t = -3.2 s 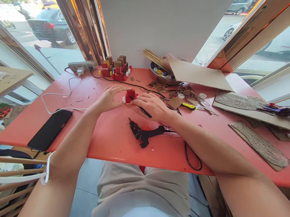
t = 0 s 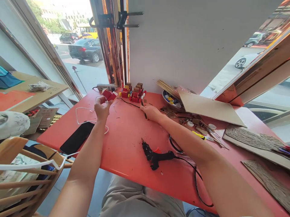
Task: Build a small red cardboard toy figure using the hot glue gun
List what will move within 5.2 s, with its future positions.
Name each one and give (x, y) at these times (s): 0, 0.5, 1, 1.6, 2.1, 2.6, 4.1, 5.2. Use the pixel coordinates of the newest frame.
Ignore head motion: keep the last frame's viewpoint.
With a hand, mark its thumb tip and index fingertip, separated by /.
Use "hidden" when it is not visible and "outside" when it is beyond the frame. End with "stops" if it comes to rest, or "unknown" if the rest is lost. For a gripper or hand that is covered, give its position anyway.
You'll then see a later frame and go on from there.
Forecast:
red cardboard toy figure with white wheels: (109, 95) (105, 94) (104, 94) (123, 93) (124, 95) (123, 94) (124, 94) (125, 92)
black pen: (144, 110) (130, 107) (132, 111) (168, 126) (199, 137) (198, 139) (202, 139) (201, 139)
black power cord: (136, 105) (139, 119) stops
left hand: (109, 100)/(106, 97) (107, 99)/(103, 97) (108, 99)/(103, 99) (120, 99)/(120, 95) (122, 101)/(122, 96) (122, 102)/(119, 97) (122, 101)/(120, 96) (109, 90)/(109, 84)
right hand: (144, 112)/(139, 113) (131, 106)/(125, 106) (128, 115)/(126, 115) (163, 131)/(161, 135) (188, 134)/(187, 139) (187, 136)/(185, 141) (190, 137)/(187, 142) (189, 137)/(186, 139)

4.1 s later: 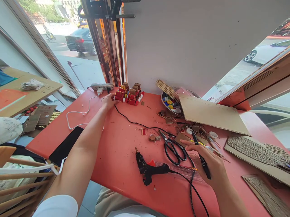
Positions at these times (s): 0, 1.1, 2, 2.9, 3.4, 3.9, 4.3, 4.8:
black pen: (200, 153) (199, 153) (199, 146) (156, 138) (172, 142) (192, 146) (206, 151) (204, 140)
black scissors: (172, 148) (172, 148) (172, 148) (172, 148) (179, 151) (187, 153) stops
small brown cardboard square: hidden (184, 139) (184, 139) (184, 139) (184, 139) (184, 139) (184, 139) (192, 140)
left hand: (118, 102)/(116, 97) (104, 91)/(103, 85) (130, 123)/(133, 123) (128, 123)/(130, 123) (127, 122)/(128, 122) (122, 119)/(123, 118) (124, 118)/(123, 117) (124, 117)/(124, 116)
right hand: (187, 150)/(184, 153) (187, 149)/(183, 151) (187, 142)/(183, 143) (157, 138)/(146, 138) unknown

